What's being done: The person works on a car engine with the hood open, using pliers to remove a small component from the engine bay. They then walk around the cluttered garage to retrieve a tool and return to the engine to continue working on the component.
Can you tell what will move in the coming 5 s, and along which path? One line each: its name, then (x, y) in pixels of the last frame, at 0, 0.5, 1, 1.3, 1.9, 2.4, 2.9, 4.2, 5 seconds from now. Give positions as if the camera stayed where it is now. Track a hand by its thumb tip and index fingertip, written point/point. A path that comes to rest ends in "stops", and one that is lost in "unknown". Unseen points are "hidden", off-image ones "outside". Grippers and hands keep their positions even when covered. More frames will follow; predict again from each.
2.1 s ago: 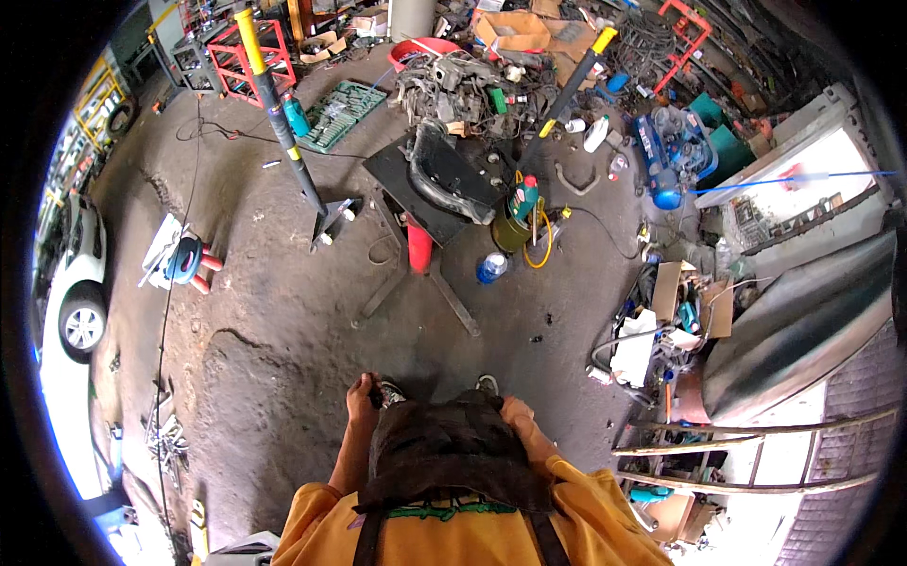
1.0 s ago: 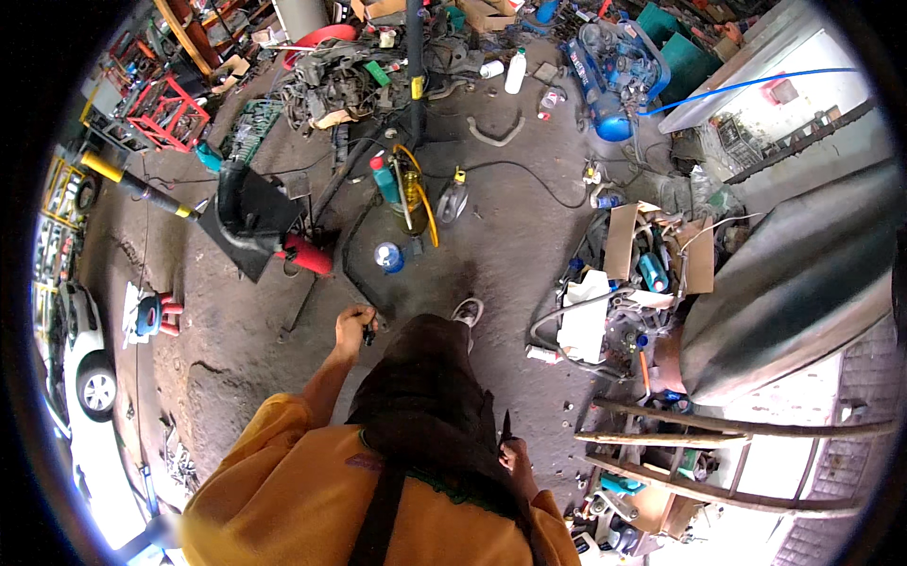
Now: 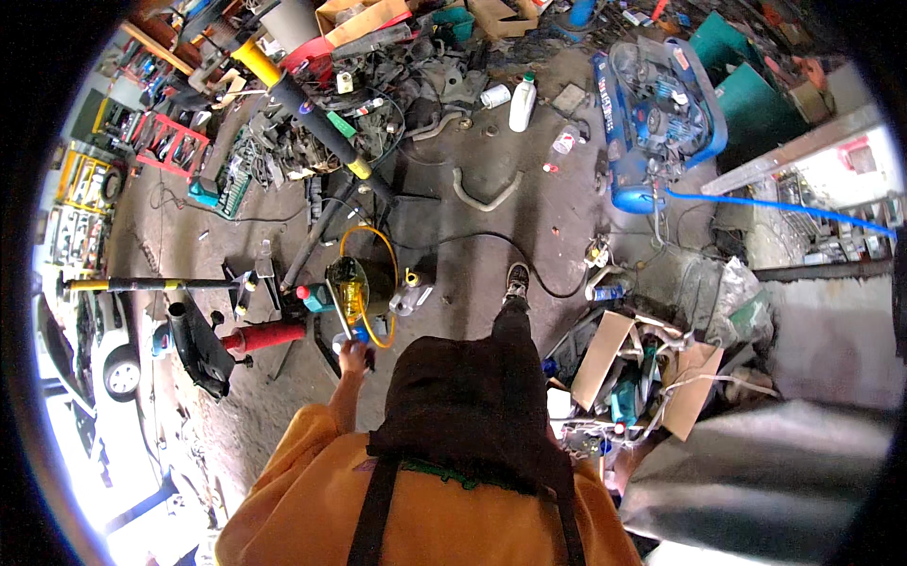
long-nose pliers with dark green handles: (536, 357) (605, 233) (578, 178) (534, 148) (486, 132) (483, 131) (490, 61) (471, 114) (440, 398)
short black rubber hose with metal clamp: (368, 358) (410, 310) (441, 172) (455, 123) (484, 150) (477, 148) (474, 75) (477, 172) (450, 525)
left hand: (366, 336)/(364, 334) (400, 287)/(396, 290) (435, 151)/(437, 158) (453, 111)/(456, 120) (479, 148)/(485, 154) (470, 146)/(477, 151) (472, 72)/(473, 79) (457, 171)/(457, 163) (446, 541)/(428, 528)
right hand: (540, 405)/(540, 405) (602, 253)/(604, 250) (562, 182)/(565, 190) (531, 152)/(536, 156) (493, 131)/(491, 128) (484, 135)/(488, 135) (481, 73)/(481, 72) (481, 139)/(468, 147) (460, 403)/(460, 402)

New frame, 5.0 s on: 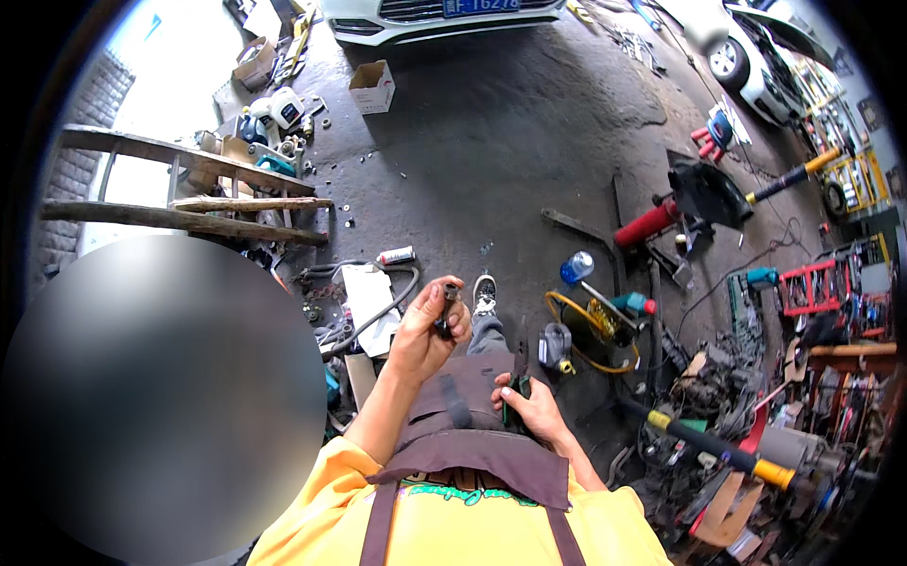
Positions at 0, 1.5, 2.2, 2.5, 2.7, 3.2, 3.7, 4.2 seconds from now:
long-nose pliers with dark green handles: (519, 379) outside outside outside outside outside outside outside
short black rubber hose with metal clamp: (445, 310) outside outside outside outside outside outside outside
left hand: (434, 286)/(460, 281) outside outside outside outside outside outside outside
right hand: (502, 391)/(499, 383) outside outside outside outside outside outside outside

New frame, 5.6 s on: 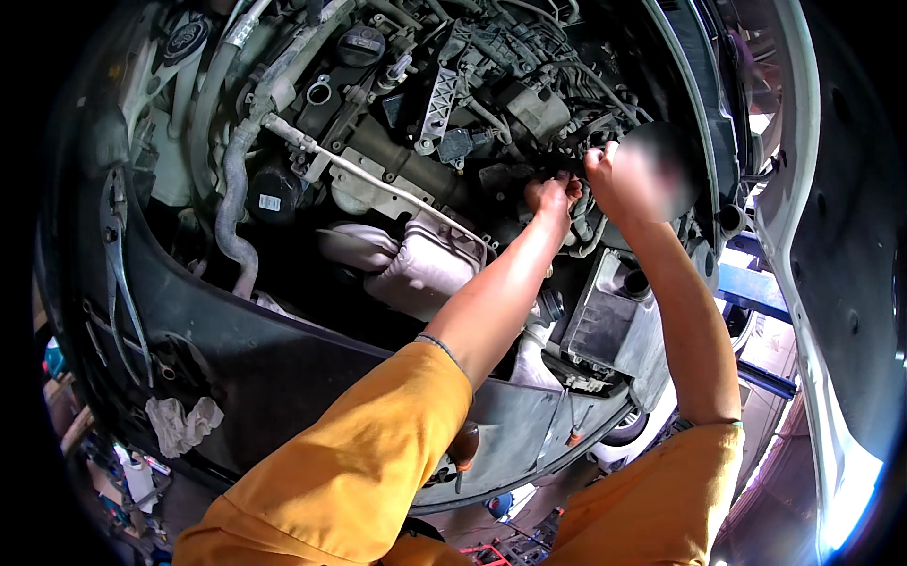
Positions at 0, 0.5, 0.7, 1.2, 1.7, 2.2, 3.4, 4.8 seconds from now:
long-nose pliers with dark green handles: (582, 164) (607, 178) (626, 209) (584, 242) (572, 239) (574, 214) (566, 201) (630, 152)
left hand: (566, 171)/(561, 168) (556, 181)/(559, 186) (549, 163)/(552, 163) (521, 154)/(522, 145) (517, 150)/(516, 144) (525, 149)/(523, 143) (523, 147)/(518, 143) (501, 262)/(504, 251)
right hand: (599, 173)/(606, 161) (632, 194)/(636, 188) (625, 245)/(625, 238) (567, 262)/(561, 264) (555, 261)/(553, 265) (586, 240)/(590, 237) (579, 222)/(581, 221) (594, 173)/(608, 150)

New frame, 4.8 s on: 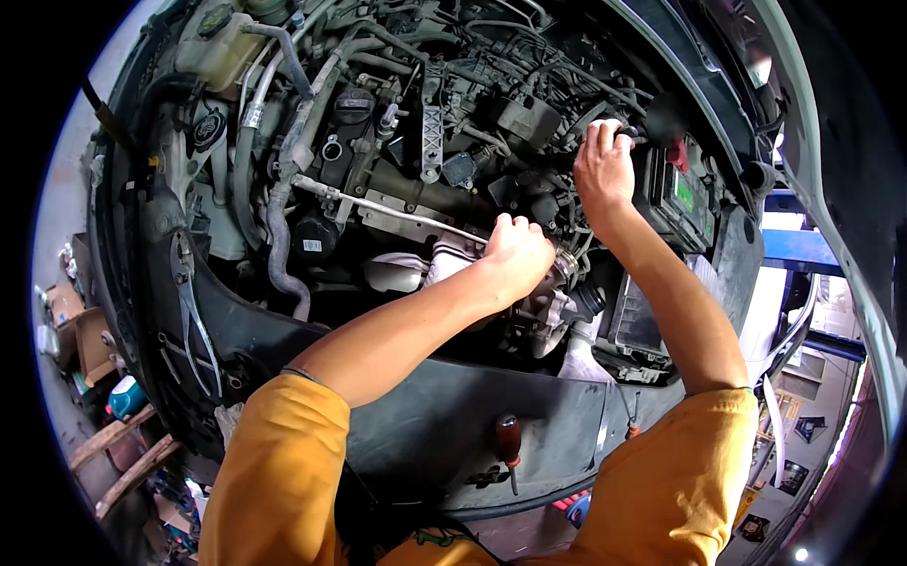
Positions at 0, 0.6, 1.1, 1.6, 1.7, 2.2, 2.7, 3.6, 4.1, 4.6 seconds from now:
long-nose pliers with dark green handles: (624, 133) hidden hidden hidden hidden hidden hidden (592, 155) (607, 159) (645, 213)
short black rubber hose with metal clamp: hidden hidden hidden hidden hidden hidden hidden (579, 188) (651, 193) (619, 230)
right hand: (595, 162)/(603, 137) (589, 154)/(593, 137) (595, 157)/(598, 149) (593, 157)/(599, 151) (593, 161)/(599, 155) (602, 159)/(601, 154) (602, 160)/(604, 156) (614, 158)/(604, 152) (636, 161)/(632, 156) (678, 241)/(664, 212)

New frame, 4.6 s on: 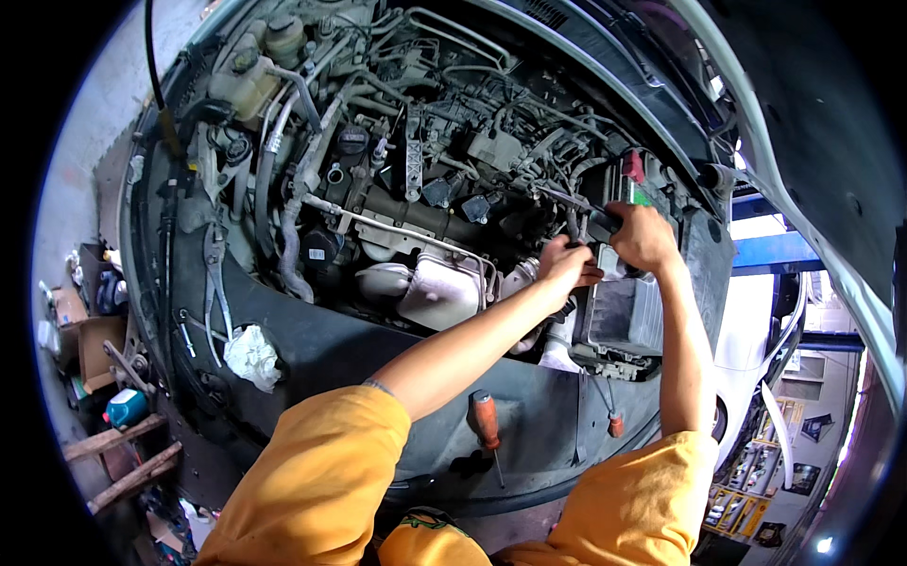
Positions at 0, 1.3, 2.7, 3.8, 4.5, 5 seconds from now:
long-nose pliers with dark green handles: (592, 212) (577, 537) outside (557, 555) (538, 555) outside
short black rubber hose with metal clamp: (572, 231) (605, 559) outside outside outside outside
left hand: (590, 249)/(586, 247) outside/(596, 558) outside outside outside outside
right hand: (623, 231)/(610, 210) (535, 550)/(553, 538) (539, 560)/(570, 564) (527, 557)/(550, 550) (510, 556)/(537, 551) outside

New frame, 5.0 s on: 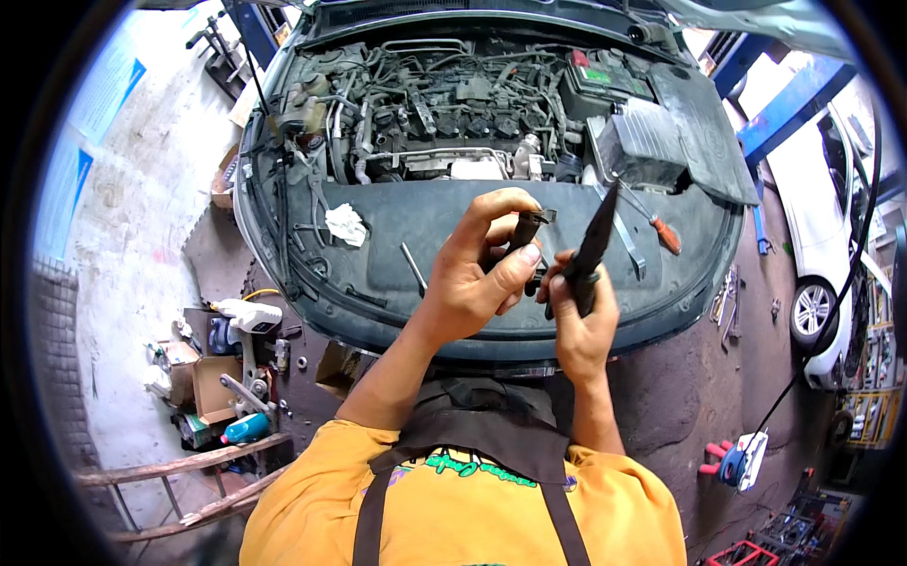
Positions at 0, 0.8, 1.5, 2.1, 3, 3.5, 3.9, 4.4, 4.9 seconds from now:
long-nose pliers with dark green handles: (588, 259) (624, 249) (627, 227) (634, 231) (612, 231) (622, 233) (624, 232) (626, 232) (623, 262)
short black rubber hose with metal clamp: (522, 238) (550, 259) (567, 248) (570, 247) (561, 245) (567, 247) (564, 248) (559, 242) (555, 227)
left hand: (532, 256)/(531, 207) (557, 276)/(563, 231) (571, 264)/(579, 227) (571, 263)/(583, 224) (571, 257)/(576, 222) (575, 260)/(584, 226) (575, 262)/(582, 228) (574, 254)/(579, 222) (571, 239)/(570, 211)
right hand: (551, 279)/(558, 260) (571, 258)/(582, 242) (586, 250)/(593, 232) (588, 252)/(598, 234) (579, 249)/(581, 234) (589, 246)/(586, 240) (589, 244)/(588, 234) (595, 243)/(591, 233) (601, 268)/(595, 266)

